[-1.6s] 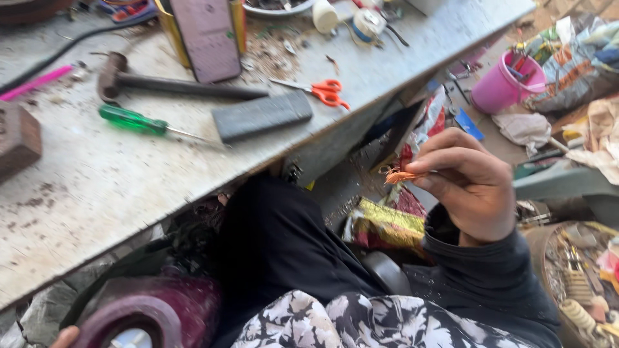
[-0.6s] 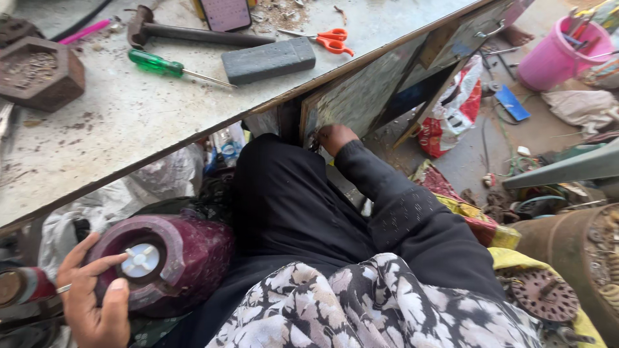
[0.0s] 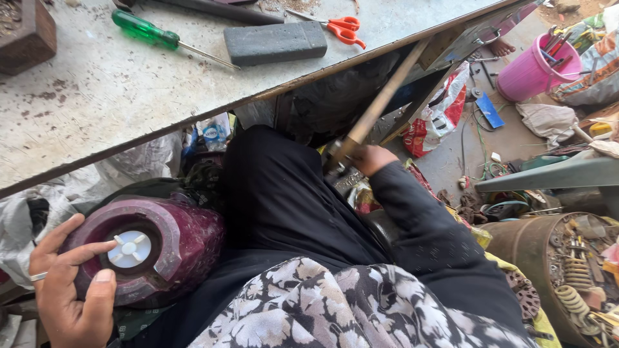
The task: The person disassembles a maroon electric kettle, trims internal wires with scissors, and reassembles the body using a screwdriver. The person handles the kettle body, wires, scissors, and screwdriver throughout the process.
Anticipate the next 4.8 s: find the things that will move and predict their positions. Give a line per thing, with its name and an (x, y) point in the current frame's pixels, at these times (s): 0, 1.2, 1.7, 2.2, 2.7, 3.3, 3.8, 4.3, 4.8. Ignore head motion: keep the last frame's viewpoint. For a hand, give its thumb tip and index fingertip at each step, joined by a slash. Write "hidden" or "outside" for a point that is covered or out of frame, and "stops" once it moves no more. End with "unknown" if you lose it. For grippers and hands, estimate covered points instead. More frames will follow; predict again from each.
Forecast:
maroon kettle body: (150, 249) (165, 240) (163, 242) (153, 251) (144, 278) (146, 274) (154, 268) (143, 281) (147, 281)
wooden cabinet door: (377, 104) (427, 135) (427, 135) (427, 135) (400, 128) (360, 90) (359, 101) (362, 105) (363, 105)
left hand: (110, 278)/(110, 248) (123, 258)/(124, 240) (113, 263)/(114, 245) (114, 275)/(115, 251) (105, 289)/(109, 264) (101, 294)/(104, 267) (108, 287)/(113, 259) (101, 298)/(107, 272) (104, 296)/(109, 272)
right hand: (353, 162)/(352, 156) (362, 69)/(362, 62) (352, 76)/(357, 69) (384, 92)/(407, 76) (412, 116)/(433, 132) (304, 135)/(311, 106) (306, 128)/(313, 112) (310, 124)/(309, 117) (311, 115)/(303, 121)

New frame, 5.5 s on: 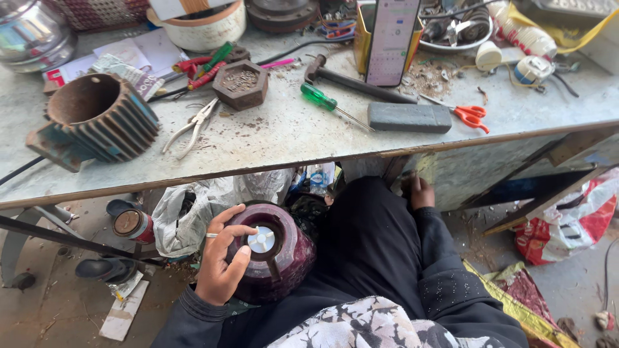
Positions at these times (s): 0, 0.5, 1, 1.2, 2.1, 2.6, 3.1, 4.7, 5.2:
maroon kettle body: (270, 249) (266, 254) (263, 245) (272, 238) (245, 247) (250, 256) (243, 267) (245, 250) (243, 246)
left hand: (244, 251)/(253, 234) (239, 253)/(248, 230) (269, 268)/(252, 215) (283, 283)/(266, 206) (218, 277)/(201, 219) (233, 303)/(204, 234) (225, 315)/(186, 251) unknown
right hand: (412, 170)/(404, 177) (342, 201)/(346, 191) (292, 251)/(276, 210) (293, 255)/(274, 209) (293, 230)/(290, 206) (293, 227)/(284, 232) (292, 237)/(282, 241) (302, 247)/(288, 235) (300, 249)/(287, 236)

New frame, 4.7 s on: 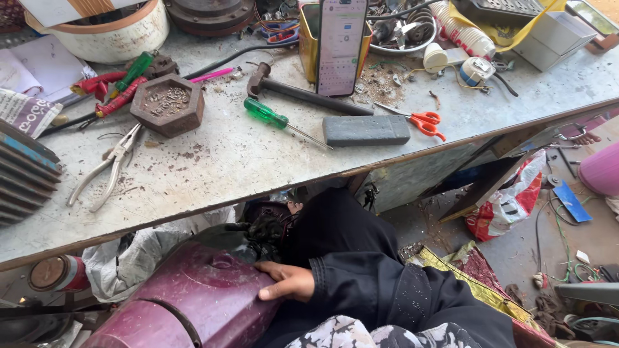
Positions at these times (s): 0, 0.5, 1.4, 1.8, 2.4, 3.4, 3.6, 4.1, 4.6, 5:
maroon kettle body: (193, 304) (190, 301) (179, 305) (174, 309) (157, 316) (145, 321) (141, 324) (127, 330) (124, 330) (129, 326)
right hand: (263, 293)/(246, 272) (261, 295)/(244, 273) (254, 300)/(241, 273) (254, 306)/(236, 303) (261, 313)/(246, 314) (261, 296)/(256, 297) (265, 287)/(261, 287) (262, 288)/(246, 280) (258, 285)/(246, 274) (254, 296)/(242, 286)

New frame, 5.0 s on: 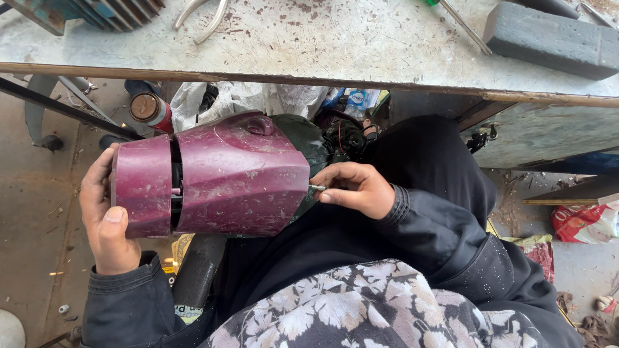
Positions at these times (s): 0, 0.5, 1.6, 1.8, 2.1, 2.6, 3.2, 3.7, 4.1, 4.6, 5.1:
maroon kettle body: (211, 178) (208, 189) (266, 249) (255, 238) (272, 217) (274, 205) (269, 213) (296, 221) (301, 237) (301, 231) (301, 212)
orange-handled scissors: (602, 19) (602, 19) (602, 19) (602, 19) (602, 19) outside (599, 87) outside (423, 184) (360, 215) (375, 238)
left hand: (119, 209)/(114, 154) (121, 219)/(109, 160) (223, 210)/(206, 174) (343, 261)/(357, 220) (355, 241)/(380, 210) (319, 227)/(333, 210) (326, 232)/(340, 220) (329, 257)/(347, 251) (335, 275)/(347, 264) (363, 216)/(366, 206) (351, 213)/(355, 205)
right hand: (326, 197)/(315, 183) (312, 212)/(306, 198) (332, 241)/(321, 234) (342, 248)/(330, 235) (366, 239)/(368, 232) outside outside outside (420, 213)/(419, 191) (362, 245)/(362, 212) (374, 269)/(382, 214)

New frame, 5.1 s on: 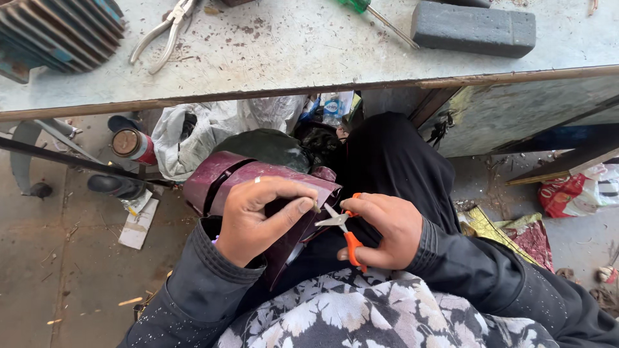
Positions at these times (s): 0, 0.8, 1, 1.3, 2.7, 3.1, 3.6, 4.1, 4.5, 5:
maroon kettle body: (259, 208) (262, 194) (259, 195) (254, 196) (250, 195) (250, 194) stops
orange-handled scissors: (346, 228) (331, 228) (328, 229) (327, 227) (317, 226) (317, 222) (316, 223) (321, 225) stops
left hand: (307, 203)/(310, 194) (300, 213)/(302, 201) (297, 213)/(301, 203) (292, 211)/(295, 203) (292, 215)/(292, 204) (291, 211)/(289, 200) (295, 216)/(291, 203) (293, 217)/(288, 205) stops
right hand: (344, 257)/(344, 202) (332, 258)/(333, 201) (327, 260)/(330, 205) (325, 255)/(331, 213) (314, 259)/(323, 213) (315, 249)/(325, 209) (313, 254)/(323, 204) (322, 252)/(324, 195) (320, 256)/(323, 199) (319, 252)/(322, 208)

